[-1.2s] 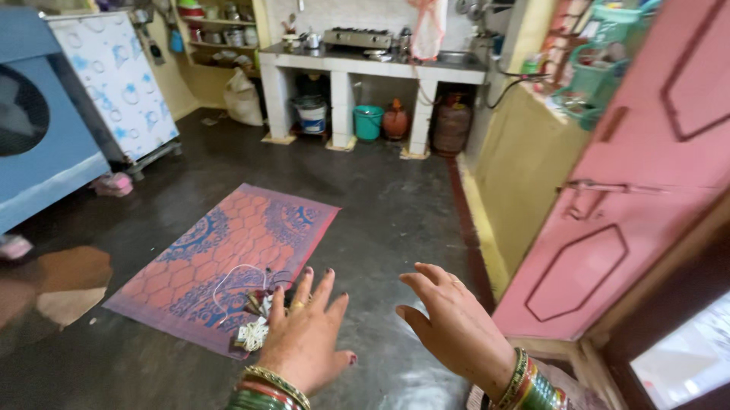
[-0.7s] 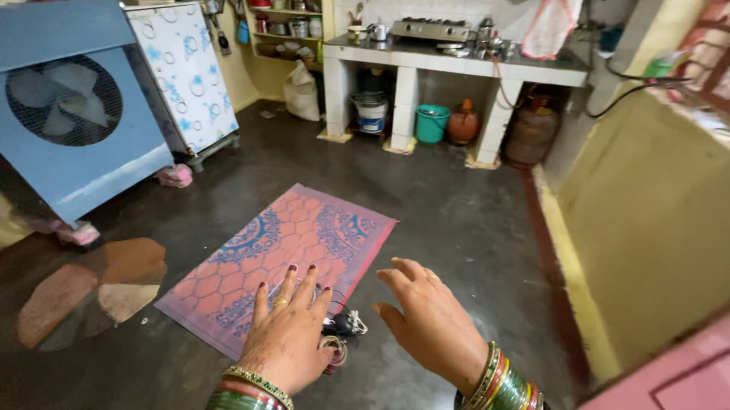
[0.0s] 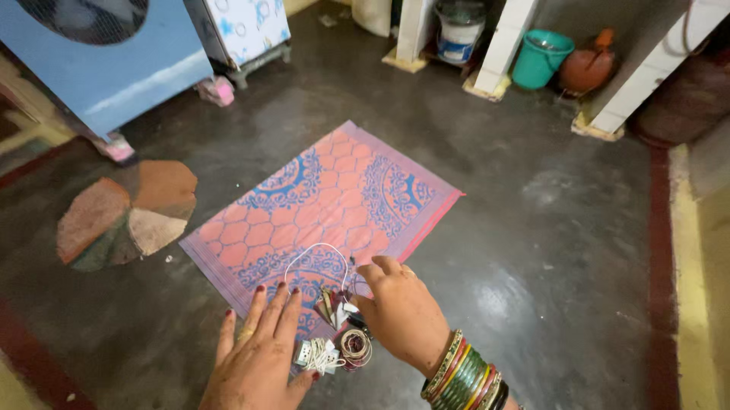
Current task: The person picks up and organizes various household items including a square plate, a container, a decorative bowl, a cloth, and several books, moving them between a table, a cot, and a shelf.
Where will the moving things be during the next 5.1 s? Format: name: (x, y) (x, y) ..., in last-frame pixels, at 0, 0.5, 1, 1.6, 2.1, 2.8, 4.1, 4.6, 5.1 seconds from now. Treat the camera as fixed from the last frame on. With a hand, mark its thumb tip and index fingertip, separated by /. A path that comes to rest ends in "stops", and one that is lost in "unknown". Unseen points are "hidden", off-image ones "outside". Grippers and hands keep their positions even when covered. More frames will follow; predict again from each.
multicolored cloth (olive, white, red and maroon): (333, 307) (333, 307) (333, 307) (336, 306) (334, 252) (383, 231) outside hidden hidden
left hand: (309, 374)/(291, 288) (320, 351)/(309, 299) (313, 370)/(306, 334) (308, 358)/(300, 332) (316, 341)/(301, 313) (388, 247)/(359, 188) outside unknown
right hand: (357, 302)/(361, 271) (341, 303)/(346, 291) (337, 331)/(340, 322) (345, 331)/(346, 321) (341, 250)/(349, 244) (377, 207)/(385, 196) outside unknown

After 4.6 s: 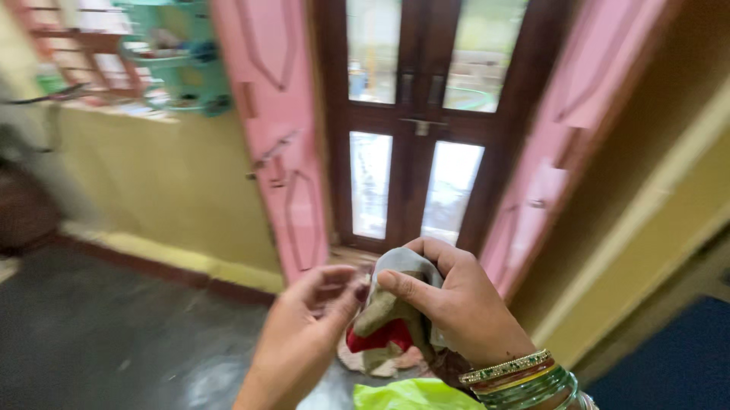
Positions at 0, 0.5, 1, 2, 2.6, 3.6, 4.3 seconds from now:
multicolored cloth (olive, white, red and maroon): (394, 313) (705, 322) outside outside hidden hidden hidden
left hand: (362, 289)/(361, 274) (636, 317)/(645, 302) outside outside unknown
right hand: (384, 278)/(386, 271) (686, 293)/(681, 266) outside outside unknown

